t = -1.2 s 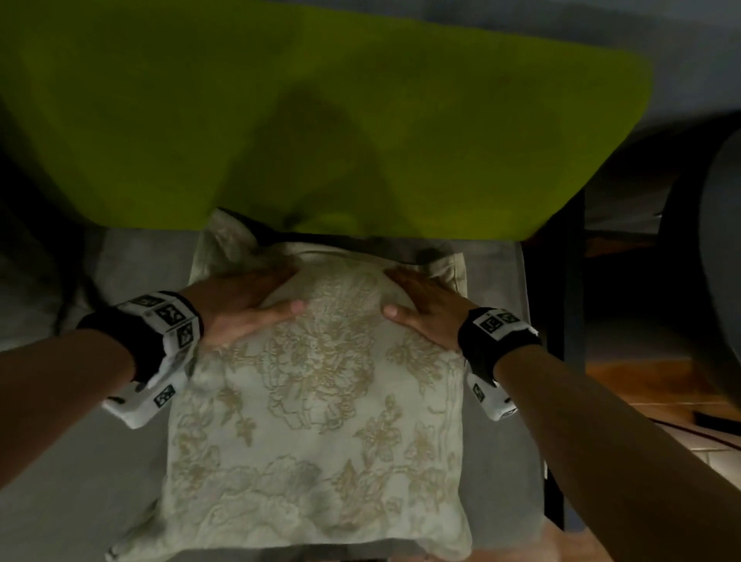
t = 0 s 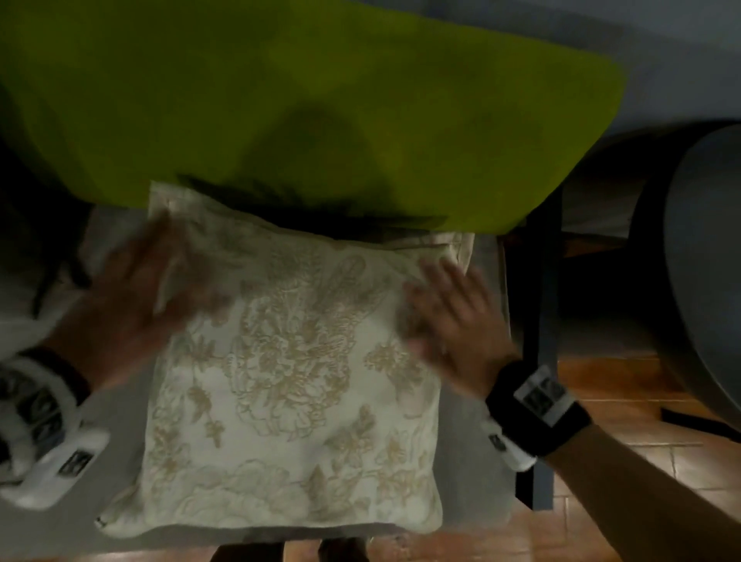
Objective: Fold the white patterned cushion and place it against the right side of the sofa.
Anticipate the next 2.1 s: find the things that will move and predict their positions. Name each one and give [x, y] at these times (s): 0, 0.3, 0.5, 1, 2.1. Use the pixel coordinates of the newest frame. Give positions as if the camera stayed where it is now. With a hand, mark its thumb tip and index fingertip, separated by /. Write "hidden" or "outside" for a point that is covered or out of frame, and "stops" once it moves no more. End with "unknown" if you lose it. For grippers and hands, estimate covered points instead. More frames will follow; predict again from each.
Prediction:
white floral patterned cushion: [296, 369] [296, 369] [304, 370] [305, 372] [421, 238]
left hand: [192, 291]/[178, 225] [230, 386]/[235, 312] [236, 376]/[218, 295] [163, 348]/[167, 356] [298, 314]/[241, 205]
right hand: [412, 331]/[408, 275] [385, 378]/[377, 321] [392, 370]/[396, 300] [451, 361]/[443, 365] [580, 284]/[573, 229]

